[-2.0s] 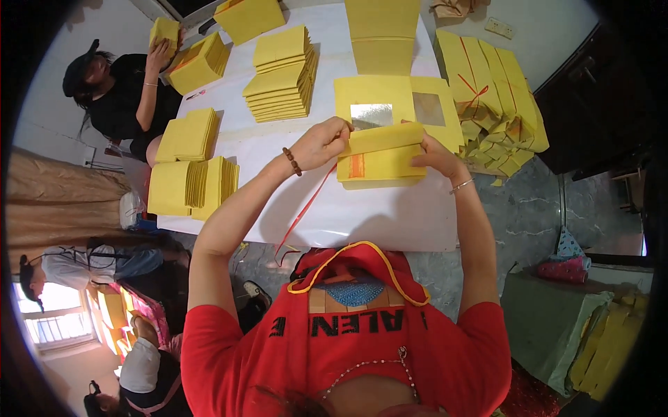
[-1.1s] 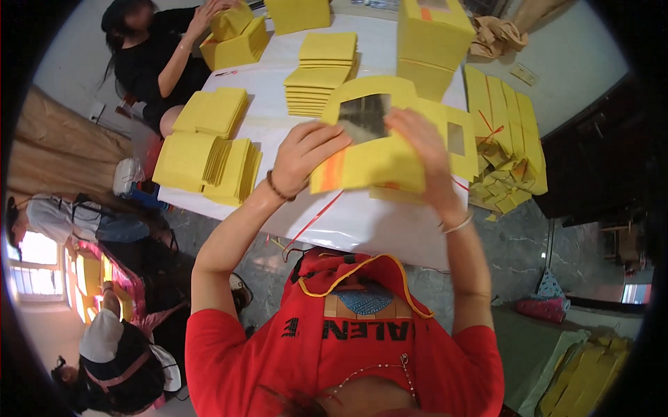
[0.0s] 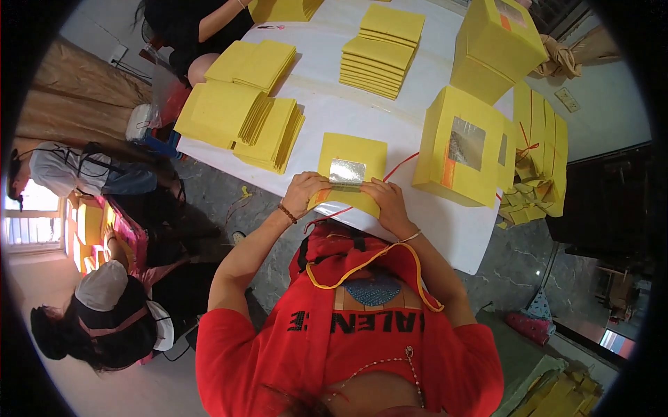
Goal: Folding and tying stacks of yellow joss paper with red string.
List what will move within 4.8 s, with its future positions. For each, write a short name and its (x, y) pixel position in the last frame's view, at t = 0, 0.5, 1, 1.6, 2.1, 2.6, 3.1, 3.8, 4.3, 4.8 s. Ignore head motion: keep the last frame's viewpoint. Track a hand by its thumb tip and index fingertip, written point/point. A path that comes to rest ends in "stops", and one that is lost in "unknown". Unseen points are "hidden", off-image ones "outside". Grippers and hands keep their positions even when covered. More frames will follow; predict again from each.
thin sheaf of yellow joss paper: (350, 173) (351, 177) (351, 177) (346, 165) (356, 172) (360, 168) (362, 159) (360, 163) (355, 169) (355, 169)
left hand: (324, 196)/(331, 186) (323, 198)/(330, 188) (326, 200)/(332, 189) (325, 194)/(328, 182) (332, 192)/(339, 184) (331, 184)/(338, 177) (339, 181)/(343, 174) (338, 187)/(341, 179) (329, 188)/(339, 182) (327, 180)/(333, 172)
right hand: (376, 201)/(364, 189) (370, 202)/(369, 180) (382, 211)/(381, 189) (391, 241)/(393, 221) (318, 338)/(321, 329) (334, 312)/(334, 298) (338, 287)/(337, 279) (370, 257)/(375, 224) (363, 210)/(387, 170) (372, 194)/(373, 178)

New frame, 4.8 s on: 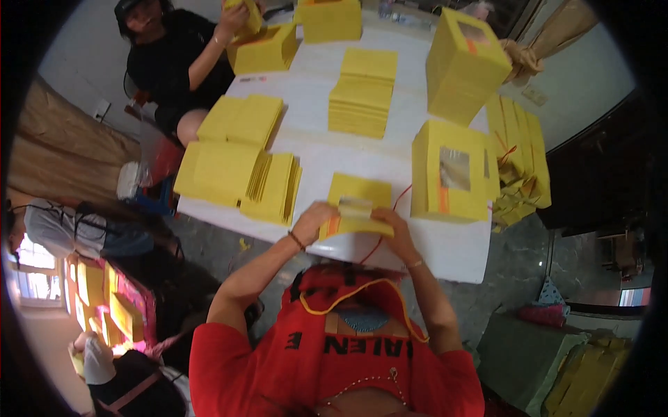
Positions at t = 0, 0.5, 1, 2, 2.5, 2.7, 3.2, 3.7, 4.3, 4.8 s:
thin sheaf of yellow joss paper: (357, 208) (358, 205) (358, 194) stops
left hand: (332, 224)/(337, 215) (335, 229)/(339, 219) (332, 201)/(328, 202) (333, 201)/(323, 182) (345, 201)/(342, 186) (372, 217)/(374, 191) (372, 221)/(373, 194) (364, 214)/(371, 195) (351, 199)/(348, 180) (353, 199)/(351, 178)
right hand: (376, 229)/(375, 215) (380, 224)/(378, 216) (377, 209)/(380, 205) (377, 209)/(379, 196) (378, 209)/(380, 197) (377, 208)/(379, 196) (377, 209)/(379, 198) (351, 212)/(357, 187) (345, 212)/(353, 190) (360, 207)/(371, 184)

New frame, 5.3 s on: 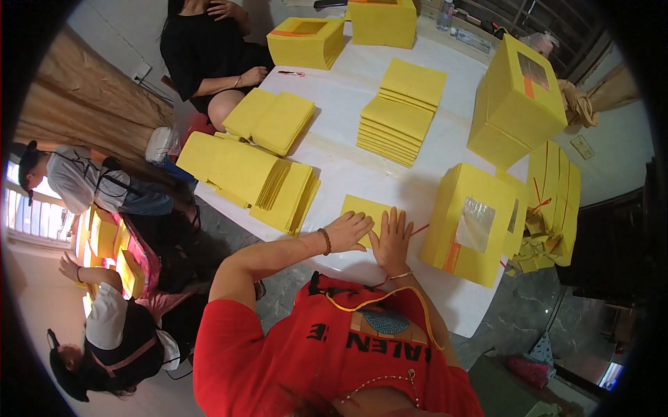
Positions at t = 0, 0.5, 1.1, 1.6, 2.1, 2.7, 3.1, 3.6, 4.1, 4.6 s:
thin sheaf of yellow joss paper: (367, 222) (378, 214) (398, 115) (405, 122) (401, 118) stops
left hand: (364, 251)/(376, 223) (365, 221)/(384, 203) (387, 120)/(402, 112) (396, 144)/(405, 121) (397, 142)/(412, 114) (412, 224)/(428, 205) (389, 298)/(401, 282) (422, 376)/(441, 373) (403, 229)/(405, 233) (433, 225)/(440, 231)
right hand: (373, 232)/(388, 213) (399, 237)/(411, 216) (391, 239)/(394, 226) (387, 238)/(391, 228) (377, 245)/(386, 232) (375, 328)/(380, 323) (412, 328)/(416, 319) (587, 363)/(588, 365) (516, 271)/(502, 260) (496, 230)/(484, 223)

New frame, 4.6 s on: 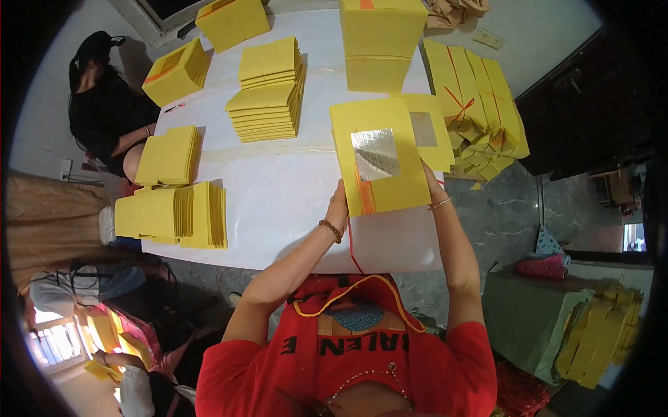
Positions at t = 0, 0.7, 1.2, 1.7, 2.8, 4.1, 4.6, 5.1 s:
left hand: (339, 178)/(356, 181) (345, 203)/(349, 198) (395, 284)/(403, 274) (360, 213)/(364, 206) (379, 198)/(377, 185) (371, 175)/(363, 184) (367, 185)/(372, 185) (354, 182)/(355, 171)
right hand: (413, 152)/(399, 152) (429, 165)/(417, 160) (390, 252)/(388, 238) (441, 217)/(441, 205) (421, 145)/(405, 163) (431, 143)/(409, 164) (431, 141)/(409, 163) (444, 136)/(419, 142)

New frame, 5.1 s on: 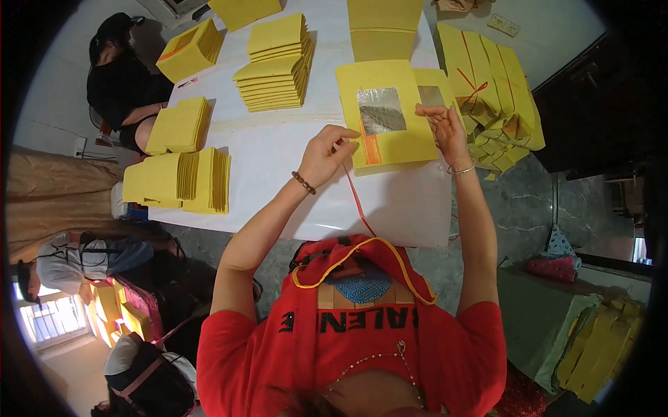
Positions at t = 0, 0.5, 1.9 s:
left hand: (353, 146)/(355, 135) (369, 157)/(368, 151) (364, 170)/(383, 161)
right hand: (449, 106)/(423, 111) (433, 120)/(417, 127) (487, 140)/(464, 130)

